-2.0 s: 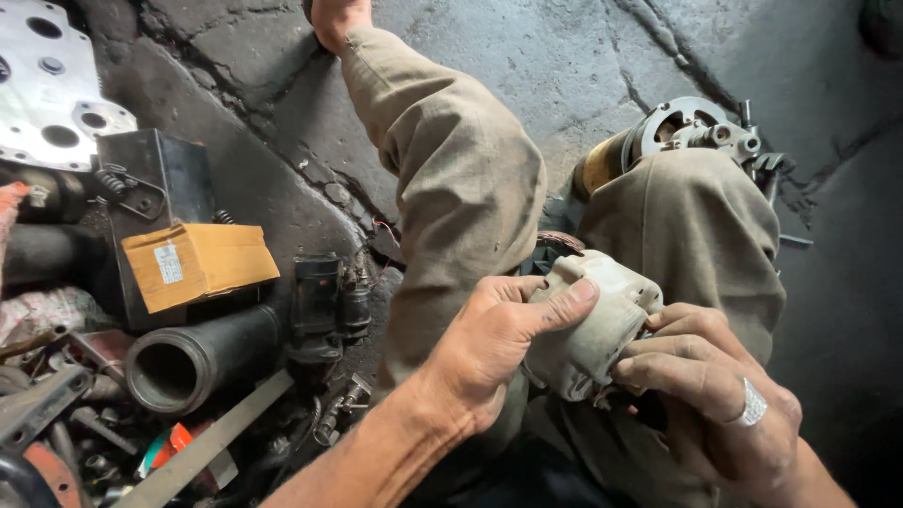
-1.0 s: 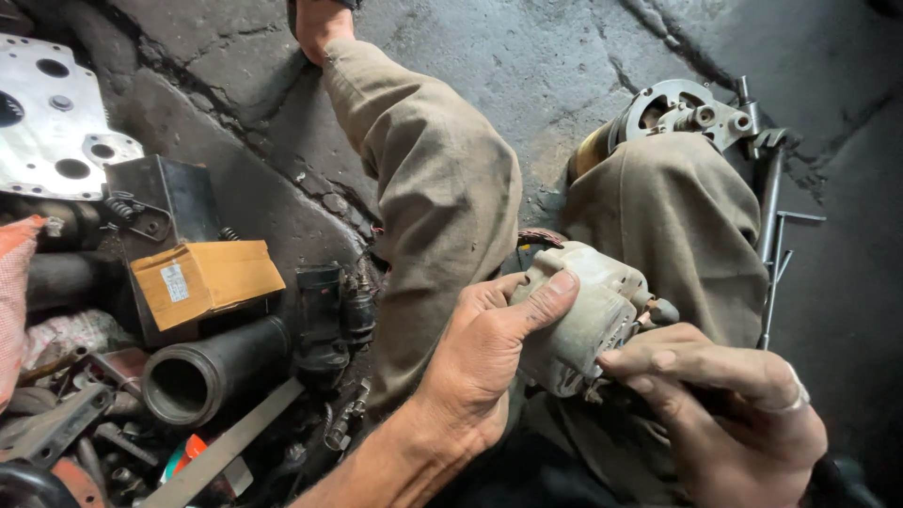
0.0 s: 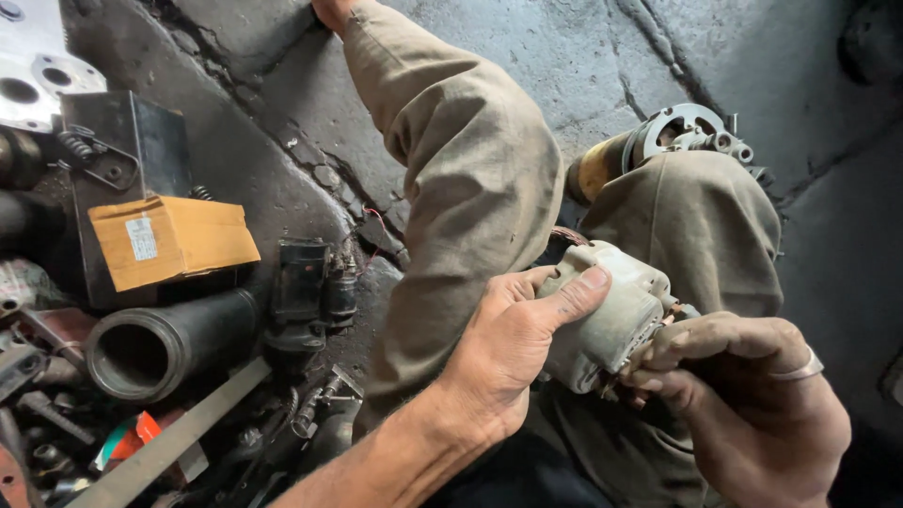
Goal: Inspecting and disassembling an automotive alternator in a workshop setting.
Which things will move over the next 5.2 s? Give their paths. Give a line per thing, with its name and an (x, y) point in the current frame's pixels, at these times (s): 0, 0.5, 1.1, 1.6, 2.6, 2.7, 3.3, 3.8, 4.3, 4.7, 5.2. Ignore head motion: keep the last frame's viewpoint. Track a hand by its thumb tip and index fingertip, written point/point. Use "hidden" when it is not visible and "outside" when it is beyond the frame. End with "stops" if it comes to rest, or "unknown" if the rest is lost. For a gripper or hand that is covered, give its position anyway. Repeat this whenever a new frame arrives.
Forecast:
left hand: (598, 273)/(625, 285) (595, 272)/(618, 292) (594, 267)/(621, 291) (585, 257)/(608, 291) (580, 255)/(609, 280) (579, 255)/(608, 280) (577, 252)/(602, 279) (578, 252)/(606, 280) (580, 256)/(605, 287) (578, 253)/(610, 286) (580, 243)/(614, 266)
right hand: (667, 380)/(696, 344) (648, 369)/(663, 335) (658, 374)/(674, 346) (699, 353)/(713, 327) (644, 366)/(685, 355) (633, 370)/(676, 358) (623, 358)/(646, 348) (623, 358)/(644, 333) (746, 361)/(751, 352) (745, 392)/(739, 363) (748, 416)/(709, 413)

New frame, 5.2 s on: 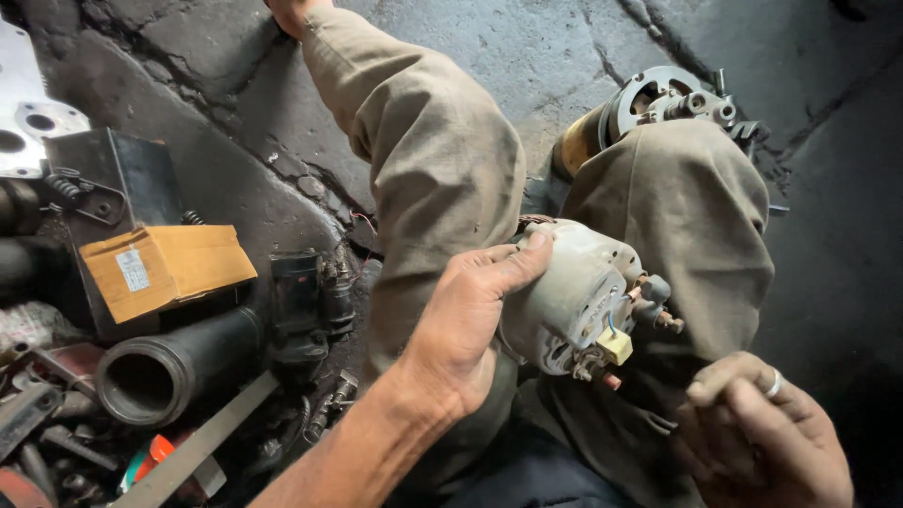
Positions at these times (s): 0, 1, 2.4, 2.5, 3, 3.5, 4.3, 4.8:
grey alternator rear housing: (571, 299) (651, 280) (629, 318) (645, 345) (694, 363) (636, 377) (607, 404) (593, 418)
copper-wound stator ring: (535, 224) hidden (598, 252) (597, 271) (644, 283) (584, 313) (542, 344) (538, 352)
left hand: (538, 234)/(580, 253) (558, 250)/(626, 235) (563, 302)/(611, 301) (594, 327)/(631, 329) (667, 384)/(674, 392) (604, 378)/(627, 387) (591, 406)/(613, 412) (575, 433)/(590, 428)
right hand: (743, 393)/(702, 393) (737, 384)/(725, 356) (717, 299)/(699, 293) (711, 311)/(671, 293) (673, 323)/(671, 319) (729, 368)/(714, 329) (651, 428)/(659, 355) (633, 452)/(649, 378)

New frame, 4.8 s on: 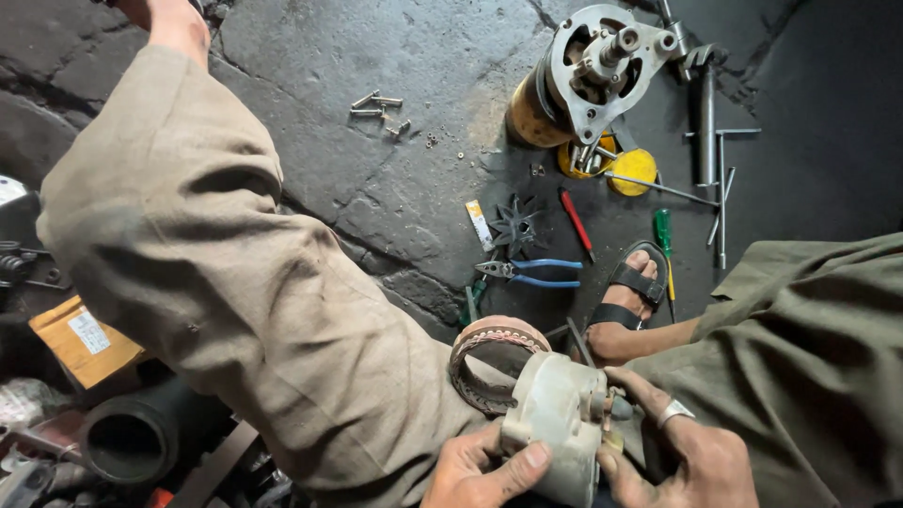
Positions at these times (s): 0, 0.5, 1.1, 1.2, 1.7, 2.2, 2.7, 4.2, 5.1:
grey alternator rear housing: (560, 426) (555, 429) (550, 431) (553, 429) (560, 435) (555, 435) (549, 423) (536, 403) (536, 401)
left hand: (540, 450)/(559, 435) (546, 472)/(548, 429) (550, 456)/(522, 398) (550, 451)/(524, 401) (503, 490)/(522, 425) (531, 506)/(544, 414) (530, 449)/(545, 400) (506, 415)/(523, 396) (508, 409)/(523, 389)
right hand: (605, 454)/(614, 374) (606, 469)/(615, 385) (597, 463)/(612, 382) (597, 463)/(613, 382) (609, 476)/(615, 383) (603, 483)/(605, 381) (589, 452)/(597, 365) (572, 412)/(578, 343) (601, 430)/(585, 406)

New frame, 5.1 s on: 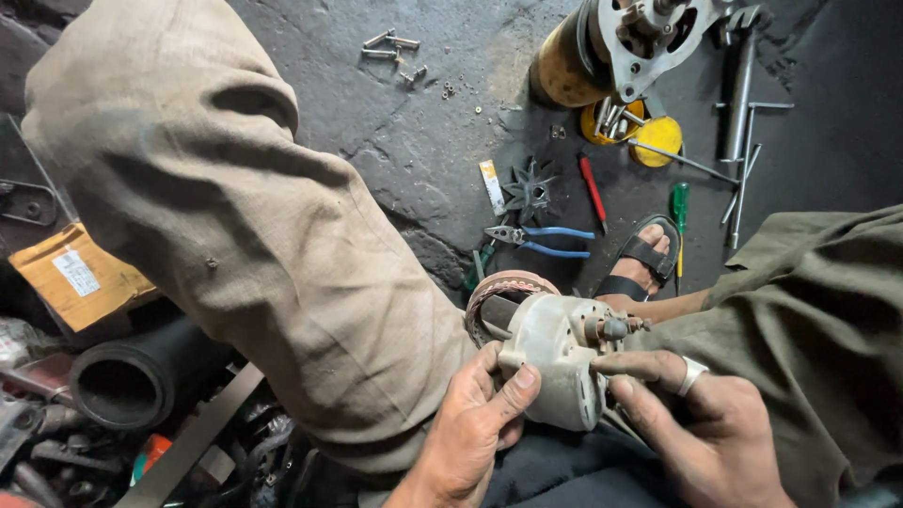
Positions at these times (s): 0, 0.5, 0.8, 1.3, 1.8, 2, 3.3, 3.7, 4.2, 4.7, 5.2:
right hand: (623, 394)/(607, 370) (635, 383)/(618, 376) (633, 383)/(615, 380) (634, 403)/(622, 383) (616, 439)/(624, 402) (618, 428)/(622, 401) (616, 394)/(614, 370) (609, 394)/(608, 368) (725, 411)/(697, 384) (680, 403)/(674, 374) (625, 381)/(621, 362)

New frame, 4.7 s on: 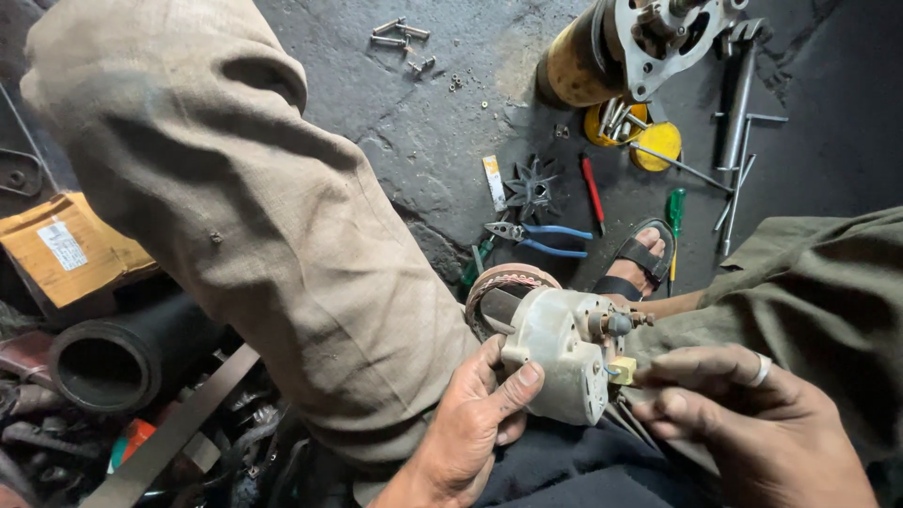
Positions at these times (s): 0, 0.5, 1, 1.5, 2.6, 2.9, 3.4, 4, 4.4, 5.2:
grey alternator rear housing: (560, 356) (560, 354) (558, 353) (557, 354) (565, 361) (565, 362) (561, 360) (563, 361) (562, 360) (575, 217)
copper-wound stator ring: (506, 302) (506, 301) (504, 300) (502, 302) (506, 305) (506, 305) (503, 305) (503, 305) (502, 308) (496, 179)
left hand: (536, 363)/(546, 342) (536, 363)/(547, 343) (536, 367)/(546, 345) (535, 367)/(546, 338) (543, 377)/(554, 347) (545, 379)/(557, 347) (541, 377)/(555, 349) (544, 378)/(556, 348) (542, 376)/(552, 351) (551, 226)/(556, 204)
right hand: (675, 401)/(669, 373) (627, 376)/(624, 357) (628, 381)/(618, 367) (626, 383)/(618, 370) (619, 398)/(617, 377) (630, 398)/(623, 379) (619, 394)/(620, 376) (617, 394)/(615, 367) (614, 390)/(616, 360) (633, 215)/(631, 198)

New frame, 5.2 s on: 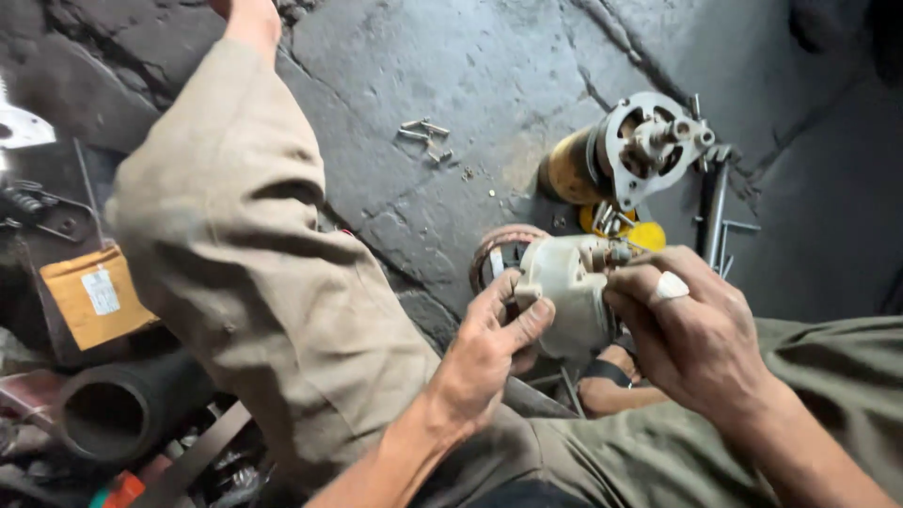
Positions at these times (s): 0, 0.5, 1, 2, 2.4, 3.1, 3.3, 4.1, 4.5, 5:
grey alternator rear housing: (569, 294) (578, 194) (581, 201) (534, 196) (495, 179) (554, 209) (577, 209) (592, 215) (566, 219) (478, 141)
copper-wound stator ring: (505, 258) (522, 165) (520, 168) (472, 171) (431, 162) (490, 174) (505, 177) (540, 166) (521, 175) hidden
left hand: (550, 299)/(553, 282) (560, 205)/(561, 195) (552, 217)/(555, 208) (510, 203)/(510, 202) (481, 191)/(479, 191) (518, 205)/(522, 203) (564, 216)/(569, 197) (595, 258)/(592, 217) (567, 257)/(570, 221) (444, 171)/(445, 169)
right hand: (615, 295)/(613, 281) (619, 178)/(631, 188) (664, 189)/(667, 176) (591, 179)/(593, 171) (540, 162)/(547, 162) (648, 171)/(590, 163) (654, 180)/(593, 170) (659, 203)/(618, 189) (637, 204)/(597, 197) (565, 173)/(554, 171)

